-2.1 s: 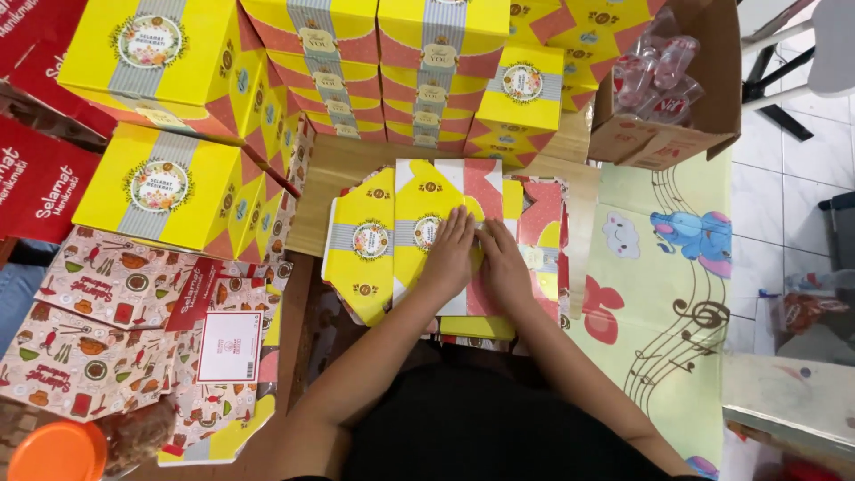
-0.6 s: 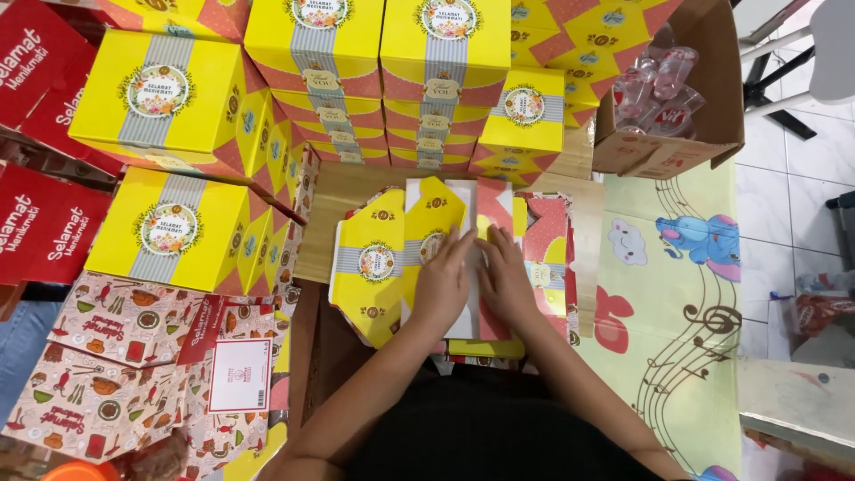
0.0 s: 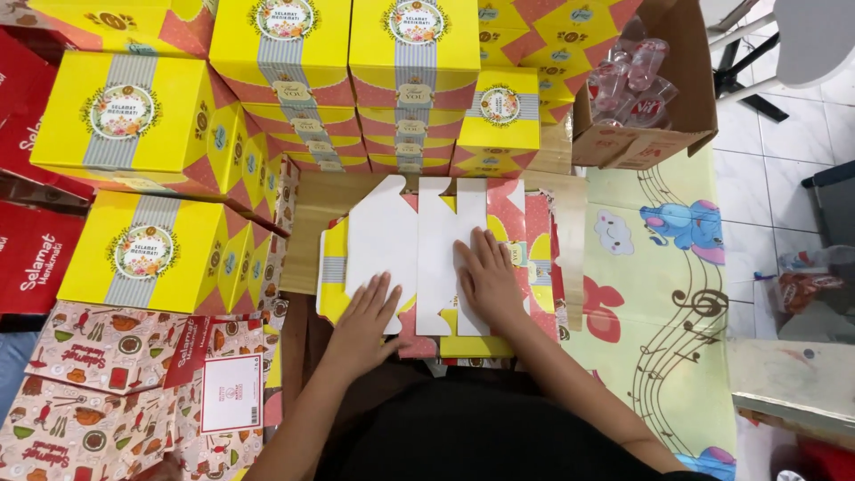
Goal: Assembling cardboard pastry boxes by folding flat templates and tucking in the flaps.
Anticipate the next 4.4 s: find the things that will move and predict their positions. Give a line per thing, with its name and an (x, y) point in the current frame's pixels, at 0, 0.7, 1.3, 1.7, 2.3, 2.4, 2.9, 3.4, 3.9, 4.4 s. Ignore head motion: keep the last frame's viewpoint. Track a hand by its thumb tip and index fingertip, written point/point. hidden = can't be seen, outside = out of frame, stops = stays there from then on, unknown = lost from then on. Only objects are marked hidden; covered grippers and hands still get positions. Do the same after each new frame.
yellow cardboard pastry box: (427, 254) (431, 252) (432, 255) (429, 256) (430, 254) (431, 256) (430, 257) (430, 253) (406, 254) (406, 251)
left hand: (406, 341)/(400, 288) (410, 203)/(389, 172) (397, 239)/(405, 211) (397, 243)/(395, 221) (407, 197)/(413, 193) (435, 223)/(424, 229) (439, 230)/(440, 208) (339, 256)/(330, 222) (331, 241)/(337, 225) (435, 322)/(440, 314)
right hand: (461, 270)/(456, 247) (462, 270)/(456, 247) (444, 296)/(438, 273) (422, 284)/(438, 234) (422, 284)/(453, 221) (421, 283)/(452, 220) (421, 279)/(440, 232) (507, 282)/(490, 241) (502, 283)/(480, 266) (486, 276)/(500, 259)

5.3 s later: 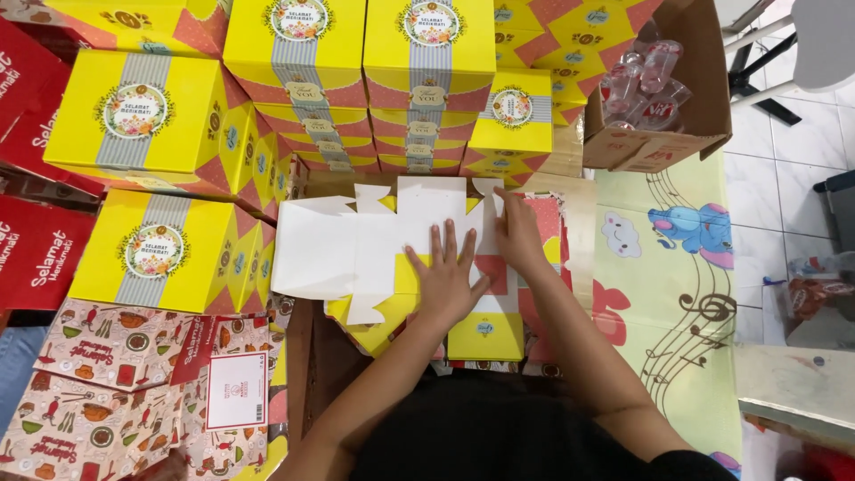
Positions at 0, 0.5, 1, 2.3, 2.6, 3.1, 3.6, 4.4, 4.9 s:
left hand: (489, 273)/(473, 230) (486, 275)/(464, 227) (451, 270)/(462, 223) (458, 284)/(440, 237) (426, 291)/(438, 266) (443, 279)/(445, 274) (428, 285)/(457, 254) (416, 280)/(420, 275) (434, 290)/(444, 286)
right hand: (502, 223)/(496, 192) (489, 246)/(480, 232) (466, 239)/(456, 210) (472, 246)/(472, 216) (495, 298)/(508, 258) (477, 276)/(484, 275) (461, 277)/(456, 267) (447, 280)/(460, 281) (463, 279)/(463, 263)

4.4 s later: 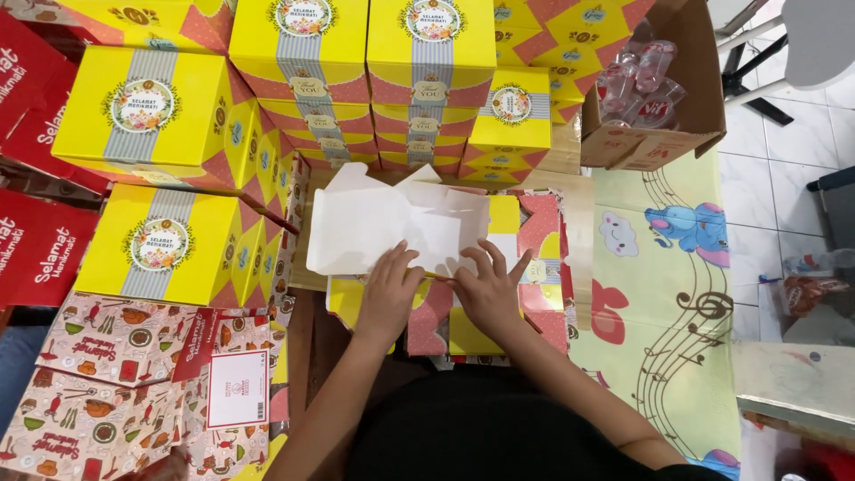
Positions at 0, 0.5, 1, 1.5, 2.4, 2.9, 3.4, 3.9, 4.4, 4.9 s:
yellow cardboard pastry box: (414, 234) (421, 236) (416, 250) (390, 266) (447, 238) (443, 242) (437, 239) (442, 235) (445, 240) (444, 247)
left hand: (418, 278)/(422, 273) (435, 289)/(445, 284) (397, 287)/(409, 284) (459, 303)/(437, 267) (430, 282)/(430, 287) (401, 304)/(410, 297) (398, 304)/(404, 301) (418, 281)/(425, 277) (412, 277)/(403, 253) (379, 245)/(377, 234)
right hand: (448, 278)/(461, 279) (465, 276)/(464, 261) (514, 253)/(502, 230) (473, 287)/(452, 265) (456, 283)/(458, 282) (441, 285)/(440, 283) (440, 281)/(442, 278) (436, 279)/(435, 276) (444, 288)/(430, 285) (460, 292)/(452, 297)

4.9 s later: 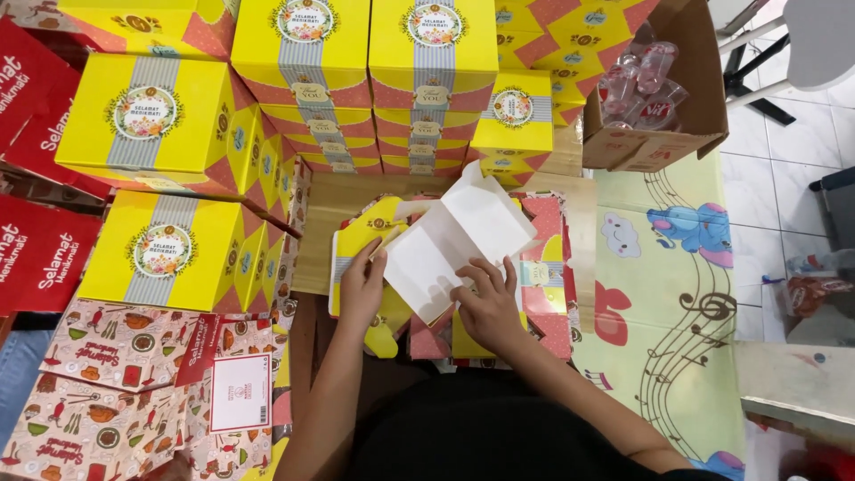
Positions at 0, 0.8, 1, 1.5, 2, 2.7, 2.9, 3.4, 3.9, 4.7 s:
yellow cardboard pastry box: (446, 250) (450, 252) (451, 248) (452, 248) (452, 248) (450, 249) (449, 248) (453, 268) stops
left hand: (382, 248)/(379, 237) (394, 251)/(399, 245) (399, 251)/(408, 245) (416, 275)/(406, 248) (411, 285)/(399, 247) (387, 267)/(392, 252) (395, 262)/(398, 240) (387, 264)/(405, 251) (404, 256)/(415, 245) (396, 251)/(403, 239)
right hand: (463, 295)/(454, 300) (460, 294)/(454, 301) (460, 294)/(454, 302) (459, 295)/(452, 301) (459, 295)/(452, 301) (459, 295)/(453, 303) (461, 298)/(452, 305) (447, 271)/(437, 260) (435, 225)/(427, 219) (425, 244)/(418, 240)

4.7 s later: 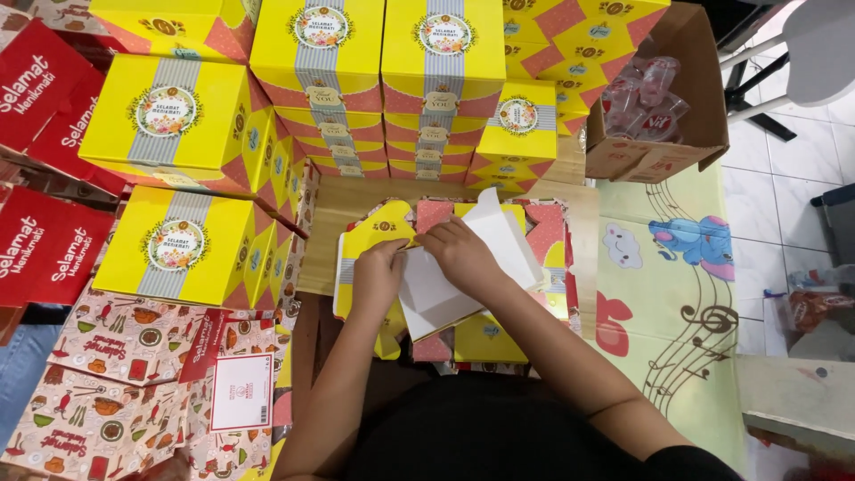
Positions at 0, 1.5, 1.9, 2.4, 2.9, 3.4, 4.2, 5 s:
yellow cardboard pastry box: (461, 270) (454, 270) (450, 269) (453, 267) (451, 268) (452, 269) (442, 268) (425, 262)
left hand: (400, 252)/(407, 240) (396, 261)/(398, 244) (383, 252)/(389, 243) (396, 256)/(400, 238) (382, 241)/(391, 238) (400, 250)/(404, 252) (385, 269)/(396, 253) (357, 231)/(354, 204)
right hand: (429, 246)/(422, 242) (426, 246)/(420, 245) (424, 238)/(423, 243) (417, 240)/(421, 243) (414, 244)/(414, 238) (415, 241)/(415, 235) (473, 260)/(462, 245) (476, 237)/(498, 199)

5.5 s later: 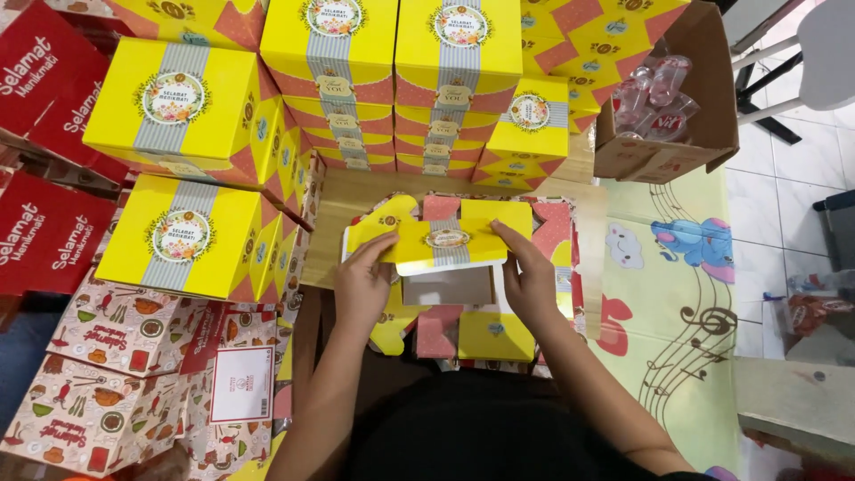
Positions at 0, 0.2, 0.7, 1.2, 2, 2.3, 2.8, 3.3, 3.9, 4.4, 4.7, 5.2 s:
yellow cardboard pastry box: (449, 258) (450, 254) (448, 255) (443, 253) (451, 238) (450, 240) (450, 238) (450, 237) (450, 238) (449, 238) (464, 270) (523, 226)
left hand: (388, 263)/(398, 238) (397, 268)/(403, 228) (409, 274)/(408, 232) (404, 265)/(409, 220) (413, 264)/(409, 218) (405, 263)/(407, 222) (395, 268)/(393, 241) (408, 276)/(413, 264) (411, 278)/(415, 265) (412, 273)/(402, 250) (426, 281)/(409, 252) (476, 276)/(452, 237)
right hand: (509, 253)/(493, 226) (500, 265)/(495, 224) (483, 277)/(490, 228) (471, 283)/(489, 224) (487, 263)/(488, 213) (489, 263)/(488, 219) (512, 262)/(507, 244) (493, 271)/(488, 263) (492, 273)/(487, 268) (486, 265)/(493, 247) (497, 279)/(509, 266) (537, 262)/(570, 225)

